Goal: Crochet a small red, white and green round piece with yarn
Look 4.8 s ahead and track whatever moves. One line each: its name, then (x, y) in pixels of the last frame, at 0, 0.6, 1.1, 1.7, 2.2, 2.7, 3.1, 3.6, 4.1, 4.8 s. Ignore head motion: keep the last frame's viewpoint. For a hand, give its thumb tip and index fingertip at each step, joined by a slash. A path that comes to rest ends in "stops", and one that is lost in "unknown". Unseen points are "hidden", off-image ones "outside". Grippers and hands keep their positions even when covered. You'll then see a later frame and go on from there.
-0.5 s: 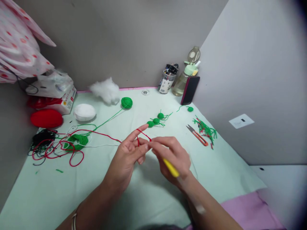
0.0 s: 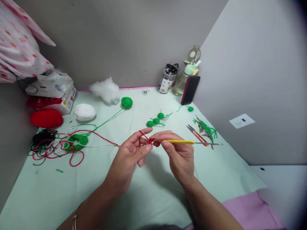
yellow-handled crochet hook: (183, 142) (187, 137) (186, 138) (192, 143) (179, 136) (188, 138) (192, 141) (181, 151) (188, 137) (188, 133)
left hand: (155, 142)/(153, 129) (151, 139)/(152, 130) (154, 141)/(152, 132) (152, 141)/(151, 138) (158, 145)/(145, 125) (154, 142)/(148, 126) (155, 142)/(154, 131) (155, 143)/(152, 131) (153, 139)/(152, 133) (152, 141)/(151, 130)
right hand: (161, 139)/(153, 139) (171, 137)/(163, 137) (168, 137)/(162, 137) (171, 139)/(165, 138) (165, 137)/(158, 137) (170, 139)/(160, 140) (172, 140)/(163, 139) (159, 146)/(149, 144) (173, 136)/(166, 138) (175, 133)/(167, 136)

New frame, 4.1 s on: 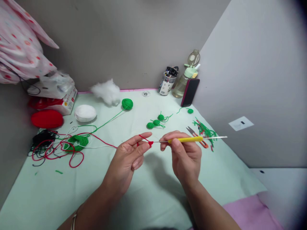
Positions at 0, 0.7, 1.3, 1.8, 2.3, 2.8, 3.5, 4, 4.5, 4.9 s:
yellow-handled crochet hook: (188, 139) (188, 134) (191, 142) (196, 149) (166, 178) (188, 137) (182, 157) (188, 139) (185, 154) (183, 145)
left hand: (153, 140)/(152, 134) (153, 143)/(151, 132) (152, 141)/(152, 132) (154, 143)/(154, 133) (153, 143)/(152, 132) (152, 141)/(152, 135) (156, 146)/(148, 128) (150, 140)/(150, 133) (155, 144)/(156, 134) (158, 147)/(156, 135)
right hand: (173, 138)/(166, 139) (175, 135)/(167, 138) (172, 143)/(163, 143) (172, 146)/(163, 144) (157, 152)/(147, 149) (174, 137)/(167, 139) (161, 146)/(152, 144) (171, 141)/(162, 142) (164, 149)/(155, 145) (165, 143)/(157, 142)

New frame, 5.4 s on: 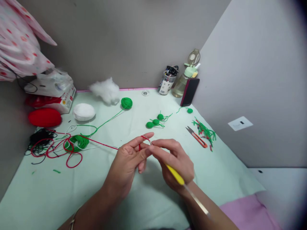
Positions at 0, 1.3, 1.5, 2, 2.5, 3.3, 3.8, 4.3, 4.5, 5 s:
yellow-handled crochet hook: (176, 175) (186, 136) (178, 145) (175, 174) (191, 155) (184, 141) (191, 149) (170, 176) (188, 134) (177, 148)
small red crochet piece with trailing yarn: (151, 148) (147, 142) (153, 146) (151, 146) (154, 148) (154, 145) (150, 146) (150, 146) (149, 143) (149, 147)
left hand: (156, 144)/(154, 134) (150, 141)/(148, 134) (155, 144)/(151, 130) (154, 143)/(151, 130) (151, 140)/(149, 132) (156, 144)/(152, 130) (153, 142)/(153, 134) (155, 144)/(154, 133) (152, 143)/(151, 136) (154, 146)/(147, 128)
right hand: (157, 154)/(150, 147) (171, 137)/(164, 138) (159, 143)/(154, 141) (156, 152)/(149, 147) (167, 149)/(158, 147) (164, 141)/(158, 141) (167, 145)/(160, 142) (155, 151)/(148, 147) (173, 135)/(167, 136) (151, 147)/(151, 145)

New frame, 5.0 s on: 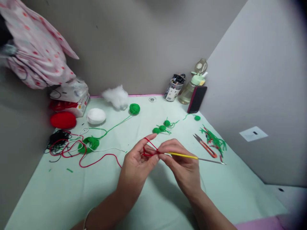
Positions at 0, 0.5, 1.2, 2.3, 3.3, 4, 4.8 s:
yellow-handled crochet hook: (186, 156) (269, 194) (157, 160) (160, 164) (184, 185) outside outside
small red crochet piece with trailing yarn: (158, 153) (290, 227) (152, 171) (156, 177) (167, 204) outside outside
left hand: (163, 153)/(156, 134) (135, 139)/(140, 135) (135, 164)/(132, 161) (130, 162)/(133, 164) (115, 160)/(117, 155) (197, 221)/(184, 207) outside
right hand: (159, 153)/(159, 151) (280, 191)/outside (149, 166)/(142, 160) (156, 176)/(157, 171) (165, 205)/(165, 193) outside outside

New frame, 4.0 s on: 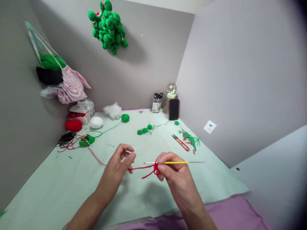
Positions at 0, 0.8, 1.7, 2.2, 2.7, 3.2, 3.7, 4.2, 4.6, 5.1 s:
yellow-handled crochet hook: (175, 162) (168, 159) (156, 159) (150, 154) (150, 156) (151, 162) (152, 168) (143, 176) (156, 150) (160, 163)
small red crochet piece with trailing yarn: (156, 169) (148, 160) (138, 161) (137, 155) (135, 154) (132, 155) (132, 155) (134, 155) (132, 159) (133, 159)
left hand: (133, 148)/(135, 154) (135, 162)/(140, 167) (136, 160)/(136, 143) (129, 154)/(131, 143) (136, 155)/(133, 142) (129, 150)/(132, 142) (132, 153)/(132, 142) (134, 153)/(133, 142) (132, 152)/(133, 142) (132, 153)/(137, 146)
right hand: (157, 164)/(159, 165) (148, 157)/(151, 159) (137, 160)/(144, 160) (138, 154)/(144, 155) (134, 154)/(139, 154) (135, 156)/(133, 156) (138, 160)/(131, 158) (139, 159)/(129, 153) (146, 152)/(139, 154) (143, 160)/(135, 157)

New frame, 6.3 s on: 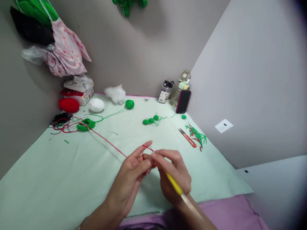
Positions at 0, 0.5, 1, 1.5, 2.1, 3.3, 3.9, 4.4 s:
yellow-handled crochet hook: (175, 185) (186, 171) (175, 187) (180, 172) (183, 159) (164, 191) (166, 189) (164, 188)
right hand: (160, 160)/(152, 156) (162, 157)/(155, 155) (158, 165)/(149, 160) (156, 159)/(149, 155) (160, 155)/(154, 153) (157, 166)/(146, 160) (155, 162)/(146, 158) (157, 161)/(147, 158)

